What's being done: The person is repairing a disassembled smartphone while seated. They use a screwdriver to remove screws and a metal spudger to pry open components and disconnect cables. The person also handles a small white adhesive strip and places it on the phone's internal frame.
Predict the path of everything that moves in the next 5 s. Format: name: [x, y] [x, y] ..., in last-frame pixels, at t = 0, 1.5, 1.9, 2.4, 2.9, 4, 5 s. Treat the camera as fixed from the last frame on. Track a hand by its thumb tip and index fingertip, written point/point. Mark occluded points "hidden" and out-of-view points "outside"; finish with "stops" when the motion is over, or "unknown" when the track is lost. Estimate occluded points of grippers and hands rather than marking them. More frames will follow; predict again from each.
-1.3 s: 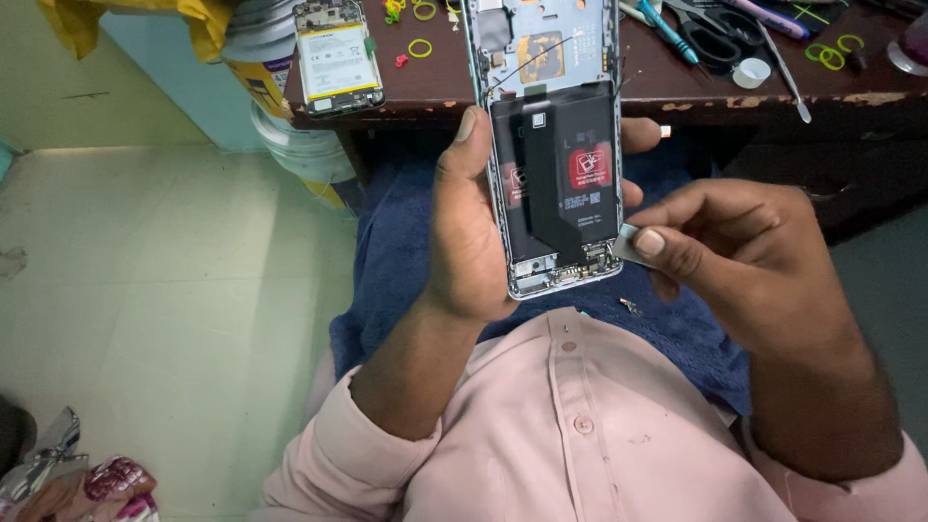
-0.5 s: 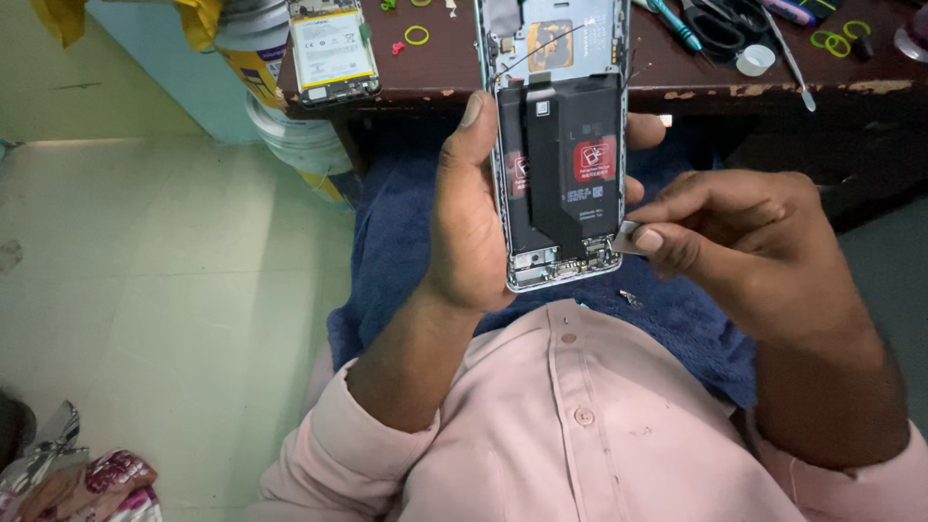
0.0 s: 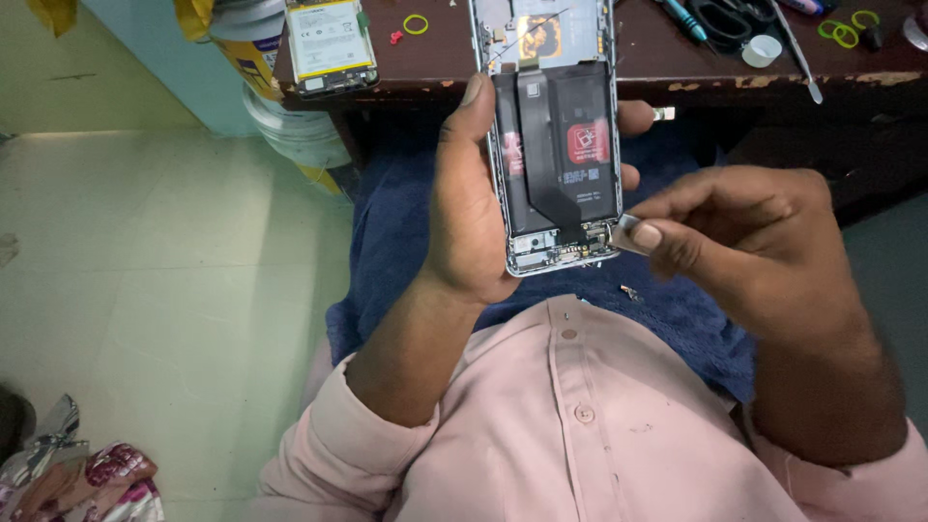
opened smartphone frame with black battery: [551, 113] [539, 113] [555, 116] [547, 113] [573, 121] [542, 114] [513, 99]
flat metal blade: [626, 233] [630, 220] [619, 234] [665, 181] [643, 197] [677, 176] [608, 229]
left hand: [465, 76]/[586, 97] [452, 85]/[582, 93] [461, 84]/[586, 96] [460, 82]/[581, 93] [495, 92]/[604, 121] [453, 85]/[578, 94] [421, 83]/[543, 78]
right hand: [651, 233]/[644, 222] [651, 216]/[648, 208] [647, 232]/[642, 223] [681, 195]/[672, 178] [608, 258]/[623, 222] [696, 199]/[694, 169] [620, 225]/[633, 226]

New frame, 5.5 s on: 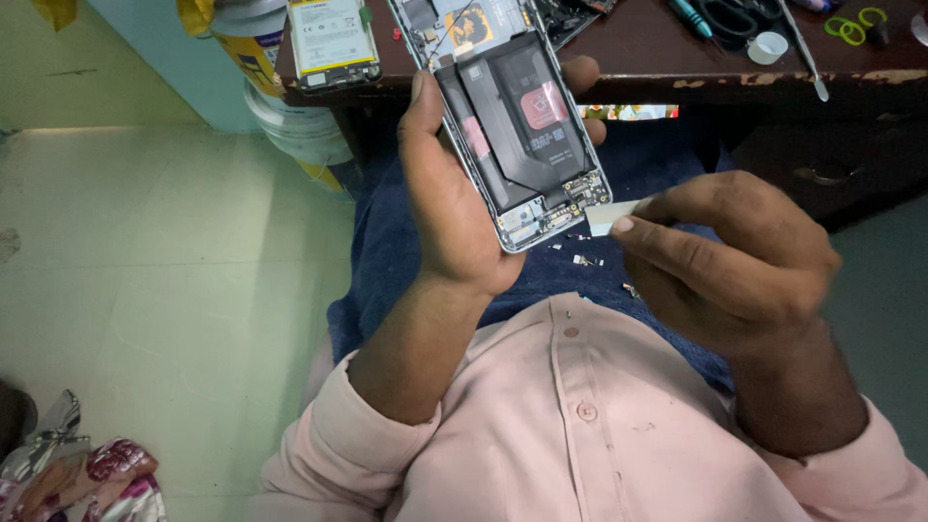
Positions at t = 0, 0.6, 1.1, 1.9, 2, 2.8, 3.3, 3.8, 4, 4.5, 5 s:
opened smartphone frame with black battery: [500, 93] [503, 94] [502, 103] [499, 104] [498, 99] [477, 101] [510, 107] [530, 117] [538, 124] [544, 136] [559, 153]
flat metal blade: [610, 216] [612, 214] [613, 204] [671, 27] [656, 30] [653, 50] stops
teal screwdriver: [690, 16] [690, 16] [690, 16] [690, 16] [690, 16] [722, 56] [700, 210] [688, 247] [691, 246] [674, 248] [676, 241]
left hand: [413, 81]/[530, 72] [418, 81]/[536, 67] [424, 88]/[535, 70] [418, 86]/[534, 46] [420, 85]/[533, 50] [399, 98]/[511, 76] [433, 97]/[544, 93] [464, 102]/[561, 106] [476, 106]/[565, 105] [498, 110]/[574, 118] [518, 122]/[587, 131]
right hand: [613, 220]/[622, 223] [615, 213]/[621, 221] [610, 203]/[623, 221] [675, 46]/[686, 48] [670, 37]/[680, 39] [716, 78]/[763, 25] [689, 221]/[862, 146] [673, 241]/[786, 221] [664, 243]/[767, 204] [710, 228]/[711, 168] [720, 241]/[717, 171]

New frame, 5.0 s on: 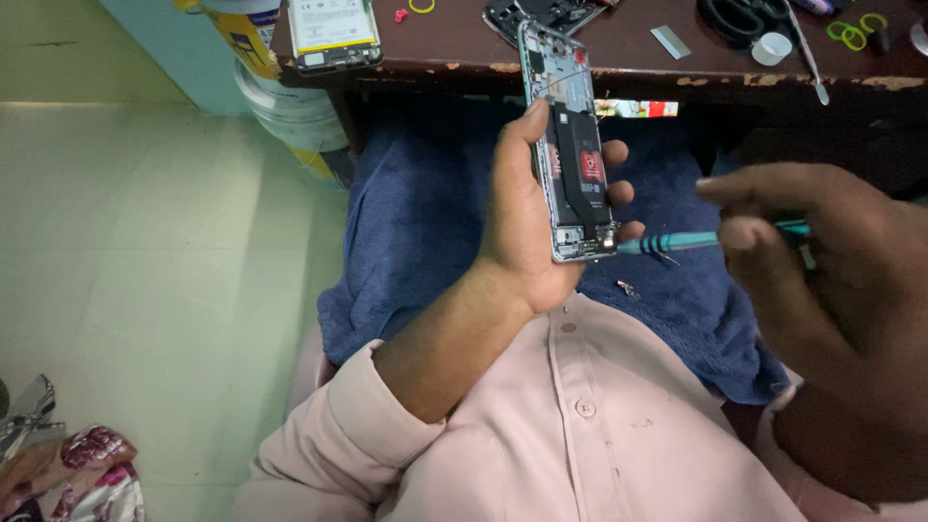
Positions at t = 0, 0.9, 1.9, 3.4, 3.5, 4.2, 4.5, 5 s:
opened smartphone frame with black battery: [568, 145] [567, 149] [563, 144] [527, 122] stops
teal screwdriver: [703, 238] [709, 238] [730, 208] [643, 307] [648, 308] [622, 288] [627, 290] [633, 317]
left hand: [528, 111]/[598, 124] [527, 113]/[596, 126] [520, 107]/[590, 121] [459, 97]/[544, 97] [458, 95]/[541, 94] [469, 102]/[549, 96] [467, 98]/[549, 98] [463, 91]/[543, 92]
right hand: [732, 241]/[732, 168] [712, 256]/[713, 193] [721, 211]/[754, 140] [619, 328]/[610, 320] [623, 326]/[608, 314] [624, 303]/[615, 288] [618, 308]/[606, 284] [631, 329]/[609, 309]

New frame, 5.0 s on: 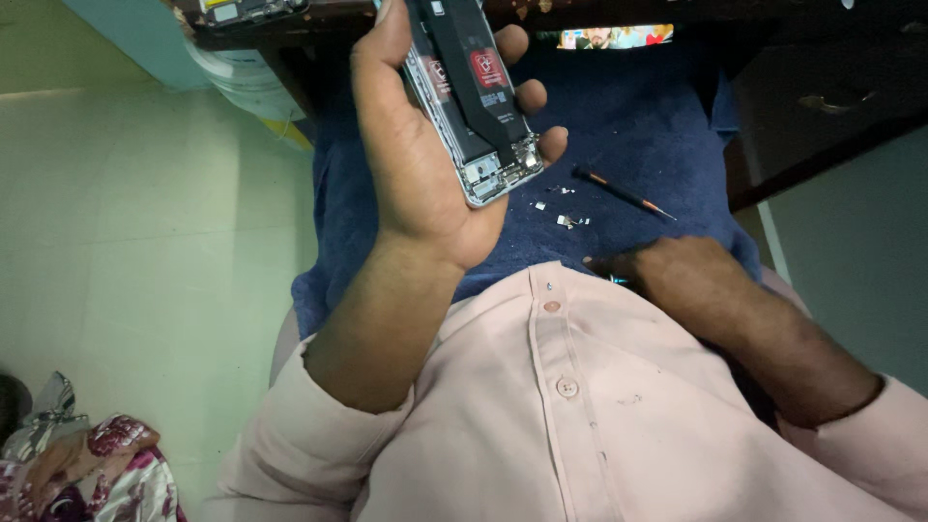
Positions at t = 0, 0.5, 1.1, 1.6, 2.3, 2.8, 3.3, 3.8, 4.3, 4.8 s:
opened smartphone frame with black battery: [455, 52] [439, 47] [435, 140] [470, 120] [442, 92] [407, 129] [409, 164] [403, 176] stops
teal screwdriver: [618, 280] [615, 278] [685, 110] [705, 39] [703, 95] [701, 148] [663, 166] [679, 157] [658, 218] [621, 231]
black and orange screwdriver: [624, 193] [624, 193] [624, 193] [624, 193] [624, 193] [624, 193] [612, 169] [629, 141] [633, 160] [633, 160]
blue towel: [536, 218] [536, 218] [536, 218] [526, 187] [522, 177] stops
left hand: [373, 24]/[479, 19] [359, 22]/[465, 15] [422, 128]/[470, 130] [480, 133]/[480, 138] [446, 53]/[451, 54] [406, 127]/[418, 129] [396, 180]/[355, 100] [559, 308]/[556, 256] [567, 326]/[575, 292] [566, 325]/[573, 296]
right hand: [622, 291]/[599, 271] [614, 292]/[606, 280] [672, 131]/[690, 94] [688, 44]/[707, 32] [685, 45]/[705, 32] [676, 164]/[684, 145] [650, 189]/[649, 153] [655, 173]/[668, 157] [632, 237]/[635, 213] [602, 255]/[595, 231]

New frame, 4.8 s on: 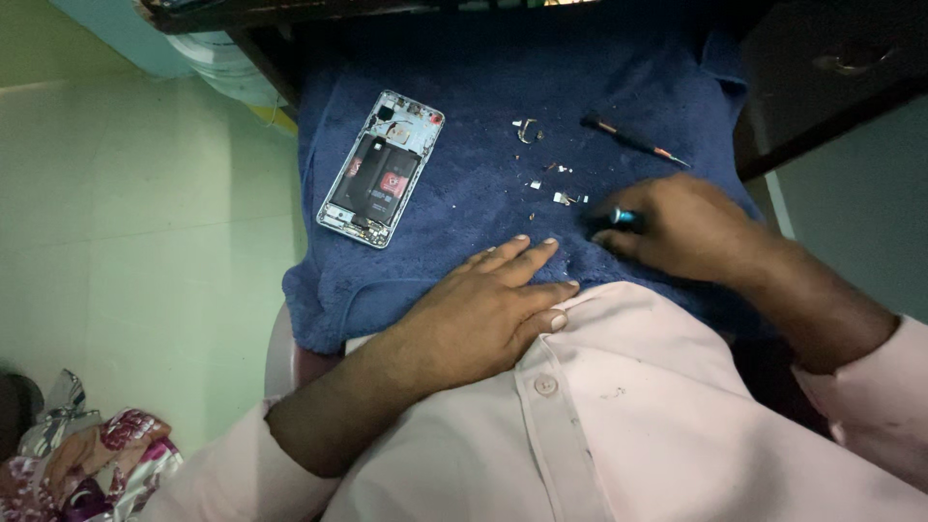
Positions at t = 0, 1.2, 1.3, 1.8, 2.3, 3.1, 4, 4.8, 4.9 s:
teal screwdriver: [624, 218] [643, 190] [634, 192] [565, 217] [591, 219] [664, 269] [646, 268] [590, 278] [599, 275]
left hand: [563, 325]/[571, 291] [563, 329]/[570, 296] [563, 330]/[570, 295] [565, 331]/[570, 299] [564, 332]/[569, 300] [565, 333]/[578, 304] [561, 346]/[577, 327] stops
right hand: [603, 244]/[596, 218] [620, 211]/[630, 192] [616, 212]/[617, 199] [571, 228]/[529, 204] [590, 232]/[564, 218] [627, 296]/[630, 264] [639, 279]/[613, 260] [591, 322]/[579, 306] [597, 314]/[592, 301]

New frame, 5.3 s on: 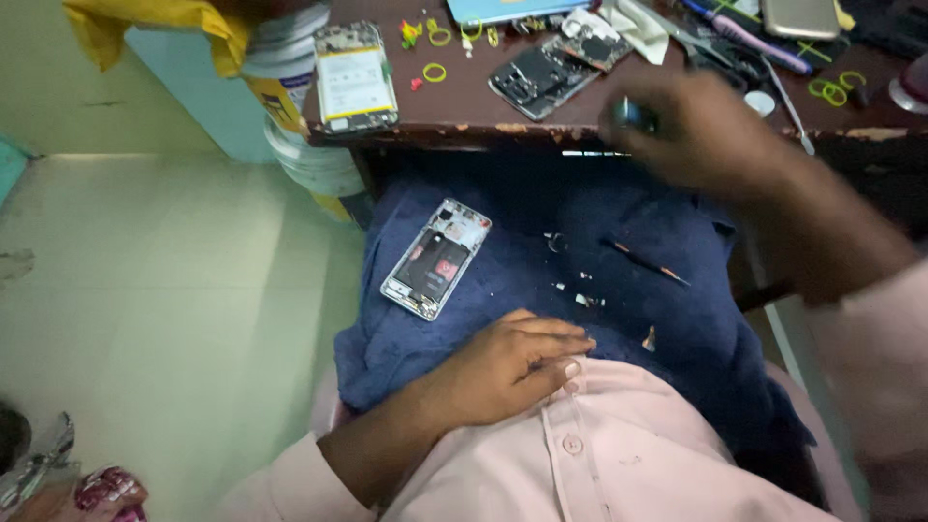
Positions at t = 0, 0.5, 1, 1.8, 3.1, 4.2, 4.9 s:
opened smartphone frame with black battery: [436, 258] [436, 258] [436, 258] [458, 227] [562, 242] [574, 252] [552, 230]
teal screwdriver: [632, 113] outside [680, 118] [744, 231] [728, 273] [632, 289] [632, 289]
black and orange screwdriver: [645, 261] [645, 261] [645, 261] [645, 261] [645, 261] [616, 229] [712, 258]
left hand: [566, 376]/[587, 349] [574, 340]/[571, 327] [571, 299]/[559, 292] [468, 259]/[461, 201] [497, 222]/[590, 223] [608, 336]/[555, 230] [575, 317]/[508, 201]
right hand: [618, 144]/[612, 127] [597, 9]/outside [658, 129]/[651, 113] [725, 237]/[717, 233] [728, 275]/[724, 279] [629, 254]/[650, 243] [713, 272]/[713, 243]

